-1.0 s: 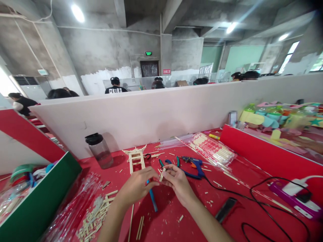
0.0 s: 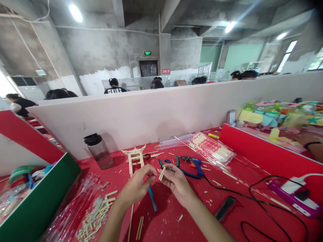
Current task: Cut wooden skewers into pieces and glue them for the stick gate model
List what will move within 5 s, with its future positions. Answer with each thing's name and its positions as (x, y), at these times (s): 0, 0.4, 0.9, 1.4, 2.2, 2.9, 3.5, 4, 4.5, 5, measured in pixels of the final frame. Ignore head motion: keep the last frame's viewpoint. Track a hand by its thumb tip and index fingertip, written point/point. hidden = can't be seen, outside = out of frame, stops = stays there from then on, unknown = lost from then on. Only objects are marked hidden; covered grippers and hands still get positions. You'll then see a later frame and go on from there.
bunch of short wooden sticks: (162, 174) (162, 173) (164, 171) (160, 178) (159, 180) (156, 193) (148, 209) (158, 194) (150, 204) (147, 204)
pair of short wooden sticks: (140, 228) (140, 228) (140, 228) (140, 228) (140, 228) (140, 228) (140, 228) (135, 208) (145, 201) hidden
left hand: (155, 176)/(156, 176) (156, 179)/(159, 181) (151, 173)/(152, 177) (159, 187)/(164, 169) (160, 188)/(163, 171) (160, 202)/(160, 183) outside/(142, 214) (137, 217)/(136, 197) (147, 212)/(145, 190) (147, 212)/(147, 191)
right hand: (164, 171)/(165, 167) (164, 172)/(165, 168) (165, 169)/(167, 166) (160, 174)/(162, 169) (159, 176)/(162, 169) (154, 186)/(156, 176) (147, 204)/(146, 202) (155, 191)/(155, 188) (146, 201)/(148, 191) (145, 202)/(146, 193)

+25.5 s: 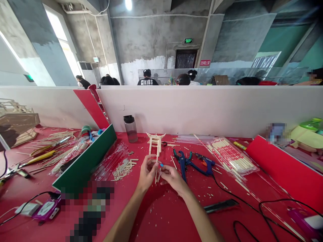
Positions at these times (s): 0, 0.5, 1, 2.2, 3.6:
long wooden skewer: (157, 157) (157, 156) (158, 157) (168, 154) (168, 153)
left hand: (158, 163)/(156, 157) (160, 164)/(157, 158) (160, 164)/(158, 160) (165, 177)/(167, 164) (87, 197)/(98, 184)
right hand: (159, 171)/(159, 172) (159, 173)/(157, 173) (158, 173)/(157, 173) (164, 169)/(164, 168) (164, 168)/(164, 168)

